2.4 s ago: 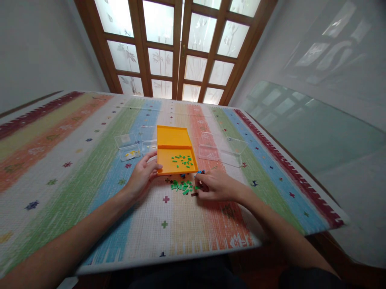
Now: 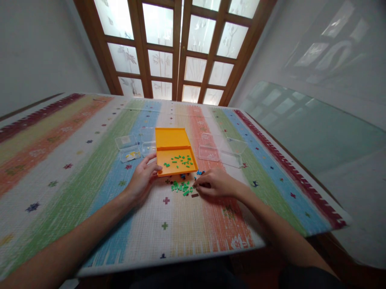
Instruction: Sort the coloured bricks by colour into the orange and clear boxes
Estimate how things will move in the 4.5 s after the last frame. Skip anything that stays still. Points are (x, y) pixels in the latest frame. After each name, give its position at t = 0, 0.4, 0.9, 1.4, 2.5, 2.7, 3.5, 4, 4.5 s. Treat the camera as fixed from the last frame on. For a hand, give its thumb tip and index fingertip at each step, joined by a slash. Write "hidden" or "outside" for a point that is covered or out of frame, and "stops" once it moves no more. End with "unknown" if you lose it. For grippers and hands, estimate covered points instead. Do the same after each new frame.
small green brick: hidden hidden (192, 187) (177, 161) hidden hidden hidden hidden hidden
small green brick: hidden hidden hidden hidden hidden (196, 184) (176, 161) (175, 160) hidden
right hand: (199, 188)/(196, 192) (201, 185)/(196, 187) (193, 188)/(194, 191) (179, 161)/(180, 163) (200, 186)/(203, 190) (200, 185)/(198, 187) (179, 161)/(177, 161) (179, 161)/(177, 163) (195, 184)/(192, 187)

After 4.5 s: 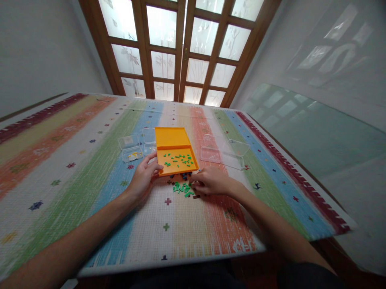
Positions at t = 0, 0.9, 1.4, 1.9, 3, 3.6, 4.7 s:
pinch of green bricks: hidden hidden (190, 185) (190, 185) (190, 187) (171, 161) hidden
right hand: (197, 186)/(193, 189) (191, 185)/(194, 187) (192, 183)/(193, 183) (194, 185)/(195, 186) (193, 187)/(193, 184) (171, 161)/(171, 159) (191, 188)/(191, 190)

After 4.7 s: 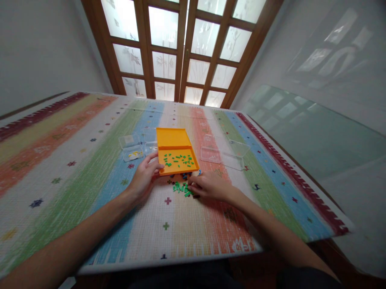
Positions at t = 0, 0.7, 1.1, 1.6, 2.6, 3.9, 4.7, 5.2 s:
pinch of green bricks: hidden hidden hidden (191, 184) (190, 186) (194, 177) (184, 160) hidden
right hand: (190, 188)/(191, 190) (192, 186)/(193, 190) (189, 184)/(191, 185) (192, 179)/(193, 181) (193, 187)/(192, 184) (196, 181)/(195, 176) (186, 161)/(183, 156) (191, 196)/(188, 193)

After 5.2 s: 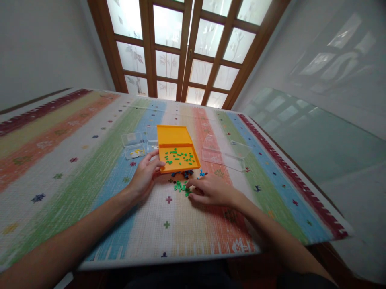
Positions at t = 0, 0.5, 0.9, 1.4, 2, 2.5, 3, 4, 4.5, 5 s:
pinch of green bricks: (187, 189) (185, 188) (187, 179) (173, 160) hidden hidden hidden hidden hidden hidden
pinch of green bricks: hidden hidden hidden hidden (182, 187) (182, 187) (182, 187) (176, 162) hidden hidden
right hand: (192, 195)/(189, 193) (188, 191)/(189, 193) (189, 180)/(189, 184) (174, 159)/(174, 160) (184, 176)/(186, 177) (184, 191)/(184, 187) (186, 189)/(186, 188) (179, 163)/(181, 168) (184, 190)/(182, 190) (182, 189)/(178, 187)

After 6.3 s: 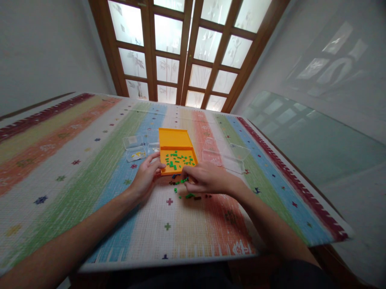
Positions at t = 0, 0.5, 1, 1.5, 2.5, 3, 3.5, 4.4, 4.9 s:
pinch of green bricks: (184, 181) (186, 155) (181, 154) (179, 154) hidden hidden hidden hidden hidden
pinch of green bricks: (189, 196) (189, 196) (189, 196) (189, 196) (189, 196) (190, 196) (188, 195) (189, 167) (181, 165)
right hand: (184, 185)/(183, 180) (189, 156)/(187, 154) (184, 155)/(184, 157) (183, 154)/(181, 157) (191, 173)/(190, 177) (194, 197)/(193, 199) (194, 197)/(192, 199) (189, 168)/(188, 169) (184, 165)/(182, 166)

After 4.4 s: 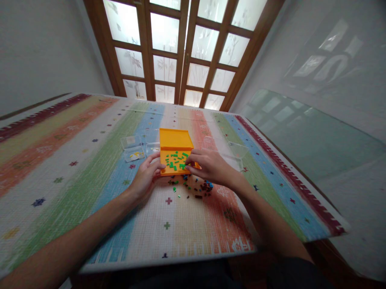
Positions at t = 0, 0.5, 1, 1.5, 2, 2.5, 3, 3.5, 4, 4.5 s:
pinch of green bricks: (187, 166) (179, 164) (181, 164) hidden hidden hidden hidden hidden hidden hidden
small green brick: hidden hidden hidden (188, 188) (186, 184) (187, 162) hidden hidden hidden hidden
small green brick: (174, 189) (174, 189) (174, 189) (174, 189) (174, 189) (174, 189) (174, 189) (174, 188) (173, 164) (165, 162)
right hand: (187, 167)/(187, 168) (183, 164)/(180, 165) (187, 165)/(182, 166) (193, 191)/(191, 191) (188, 186)/(187, 188) (189, 163)/(187, 162) (184, 195)/(182, 195) (177, 190)/(178, 190) (174, 166)/(172, 164) (167, 161)/(167, 166)

